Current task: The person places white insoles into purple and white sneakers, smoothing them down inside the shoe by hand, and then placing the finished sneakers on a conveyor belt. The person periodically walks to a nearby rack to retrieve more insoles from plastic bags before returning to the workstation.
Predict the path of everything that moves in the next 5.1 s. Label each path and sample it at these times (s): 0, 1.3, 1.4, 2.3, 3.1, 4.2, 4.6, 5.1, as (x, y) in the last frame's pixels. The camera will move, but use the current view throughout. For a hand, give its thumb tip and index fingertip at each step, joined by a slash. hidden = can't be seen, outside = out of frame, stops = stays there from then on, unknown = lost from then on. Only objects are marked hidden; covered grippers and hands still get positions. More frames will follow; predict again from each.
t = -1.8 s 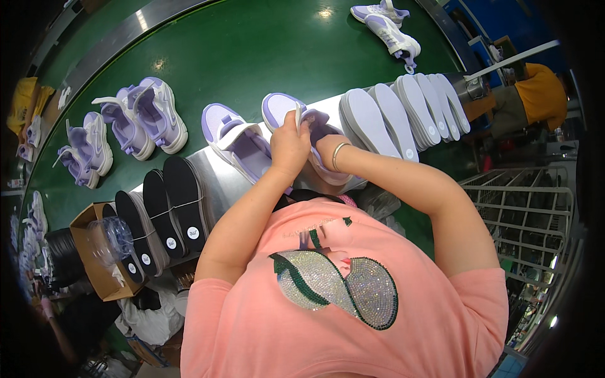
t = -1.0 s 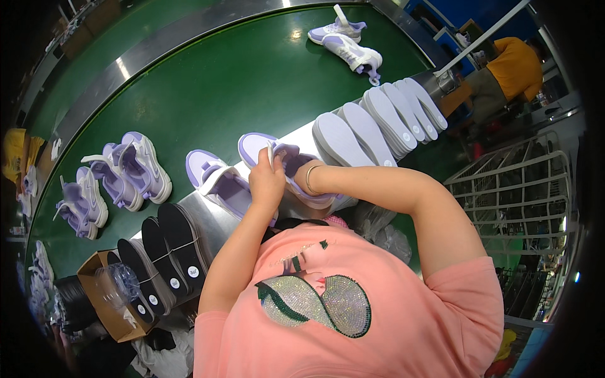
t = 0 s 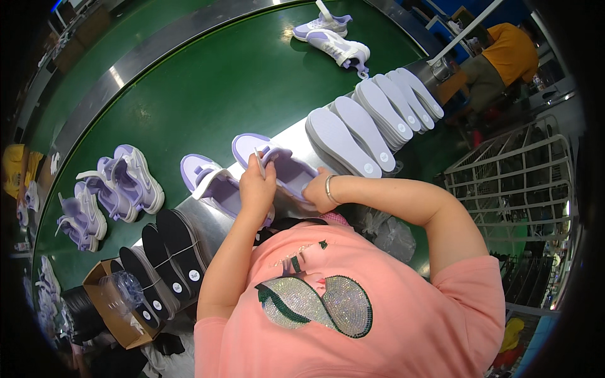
purple and white sneaker: (279, 168) (281, 156) (281, 158) (196, 179) (137, 155) stops
purple and white sneaker: (214, 187) (214, 187) (214, 187) (162, 184) (114, 173) stops
purple and white sneaker: (338, 48) (338, 48) (338, 48) (338, 48) (294, 48) (224, 81) (201, 193) (205, 211)
purple and white sneaker: (320, 26) (320, 26) (320, 26) (320, 26) (320, 26) (258, 40) (224, 160) (236, 196)
left hand: (273, 162)/(263, 154) (280, 175)/(272, 162) (277, 181)/(270, 166) (165, 195)/(144, 169) (213, 211)/(199, 197) (210, 203)/(198, 192) (212, 210)/(186, 194) (193, 211)/(175, 188)
right hand: (325, 206)/(319, 201) (307, 188)/(304, 185) (301, 194)/(299, 190) (233, 228)/(234, 220) (322, 70)/(316, 50) (250, 80)/(252, 76) (223, 208)/(229, 197) (259, 195)/(263, 176)

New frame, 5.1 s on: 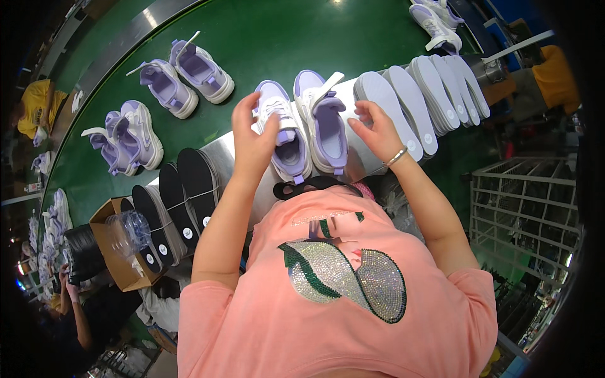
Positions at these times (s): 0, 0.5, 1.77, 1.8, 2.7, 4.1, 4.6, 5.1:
purple and white sneaker: (321, 121) (325, 123) (326, 116) (326, 116) (336, 127) hidden hidden hidden
left hand: (279, 121)/(262, 96) (324, 88)/(319, 95) (287, 114)/(283, 111) (259, 120)/(256, 116) (343, 123)/(338, 94) (419, 338)/(429, 337) (416, 339)/(425, 339) (412, 339)/(421, 339)
right hand: (349, 123)/(353, 108) (335, 88)/(329, 98) (382, 110)/(377, 106) (386, 112)/(381, 109) (425, 209)/(421, 207) outside outside outside

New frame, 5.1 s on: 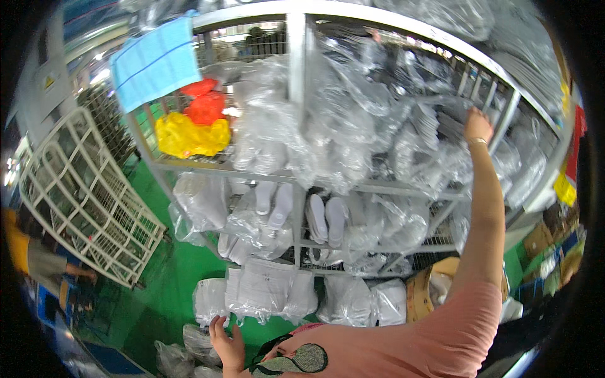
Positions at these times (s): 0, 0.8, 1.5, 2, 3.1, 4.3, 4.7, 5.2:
white insole: (454, 128) outside hidden hidden hidden hidden hidden hidden
left hand: (234, 329)/(222, 321) outside unknown
right hand: (469, 114)/(470, 113) outside unknown

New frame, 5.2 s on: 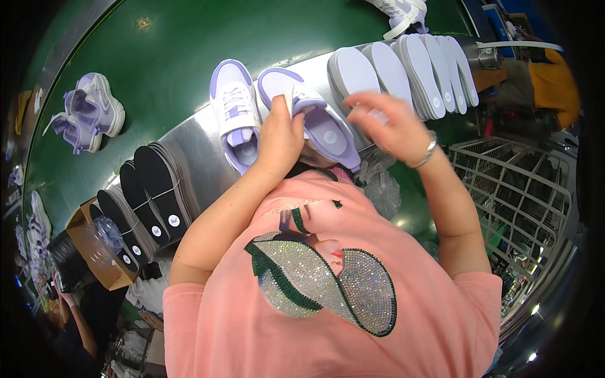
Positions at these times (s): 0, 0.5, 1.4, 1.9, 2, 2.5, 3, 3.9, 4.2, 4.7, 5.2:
purple and white sneaker: (235, 115) (228, 105) (144, 79) stops
purple and white sneaker: (307, 115) (270, 111) (172, 53) stops
purple and white sneaker: (401, 13) (401, 13) outside outside outside (261, 66) (254, 119) (239, 129) (242, 116) (245, 127) (241, 130)
purple and white sneaker: outside outside outside outside outside (293, 39) (301, 85) (287, 96) stops
purple and white sneaker: hidden hidden (441, 21) (441, 21) (441, 21) (441, 21) (441, 21) (423, 23) (401, 2) (394, 0) (389, 4)
white insole: (326, 132) (282, 127) hidden hidden hidden hidden hidden hidden hidden hidden hidden
left hand: (302, 113)/(287, 101) (279, 146)/(237, 108) (255, 126)/(229, 109) (258, 129)/(231, 112) (260, 128)/(233, 109) (273, 100)/(230, 83) (254, 139)/(233, 123) (239, 156)/(222, 145) (249, 136)/(230, 125) (251, 153)/(231, 145) (246, 156)/(228, 145)
right hand: (357, 121)/(350, 110) (307, 140)/(300, 125) (400, 11)/outside outside outside (290, 83)/(292, 74) (332, 119)/(335, 114) (435, 15)/(444, 15) outside outside outside

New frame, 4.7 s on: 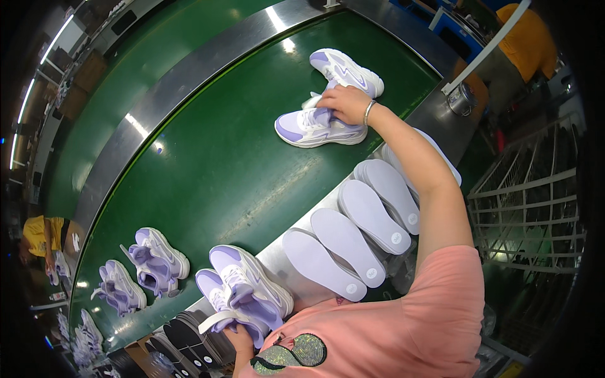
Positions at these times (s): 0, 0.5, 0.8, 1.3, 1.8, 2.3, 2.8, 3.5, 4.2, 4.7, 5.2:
purple and white sneaker: (320, 128) (320, 128) (322, 130) (317, 131) (325, 117) stops
stack of white insoles: (323, 264) (323, 264) (323, 264) (323, 264) (323, 264) (320, 253) (221, 352) outside outside outside hidden
stack of white insoles: (348, 247) (348, 247) (348, 247) (348, 247) (348, 247) (351, 238) (268, 281) outside outside outside hidden
left hand: (239, 323)/(226, 316) (239, 322)/(226, 314) (240, 321)/(228, 313) (242, 322)/(226, 312) (241, 316)/(214, 307) (330, 258)/(326, 255) (261, 375)/(237, 338) outside outside outside outside/(378, 377)
right hand: (334, 110)/(321, 103) (319, 104)/(320, 104) (336, 118)/(320, 111) (312, 105)/(318, 105) (360, 202)/(356, 192) (360, 266)/(361, 250) (316, 316)/(302, 285) outside outside outside outside

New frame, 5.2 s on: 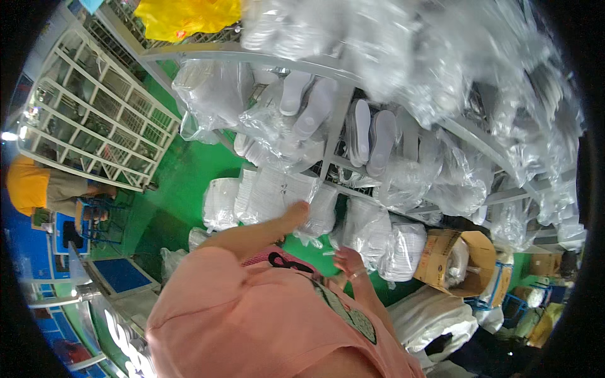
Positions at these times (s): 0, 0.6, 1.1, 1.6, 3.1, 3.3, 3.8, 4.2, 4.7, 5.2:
stack of white insoles: (295, 92) (302, 104) (291, 104) (304, 181) outside outside hidden hidden hidden hidden
stack of white insoles: (315, 109) (327, 118) (325, 123) (300, 245) outside outside hidden hidden hidden hidden
clear plastic bag of insoles: (281, 128) (281, 128) (281, 128) (281, 128) (281, 128) (281, 128) (281, 128) (281, 128) (296, 151) (293, 145)
left hand: (312, 213)/(310, 210) (304, 113)/(295, 119) (293, 107)/(294, 109) (273, 228)/(288, 213) (218, 373)/(230, 372) (251, 356)/(261, 352) (309, 144)/(300, 114) (312, 183)/(317, 178) (290, 161)/(288, 154) (290, 132)/(291, 126)
right hand: (347, 249)/(341, 247) (314, 126)/(318, 134) (315, 133)/(314, 136) (295, 283)/(300, 265) (176, 364)/(175, 363) (194, 354)/(199, 354) (304, 290)/(311, 287) (260, 129)/(263, 124) (327, 157)/(336, 146) (322, 141)/(322, 124)

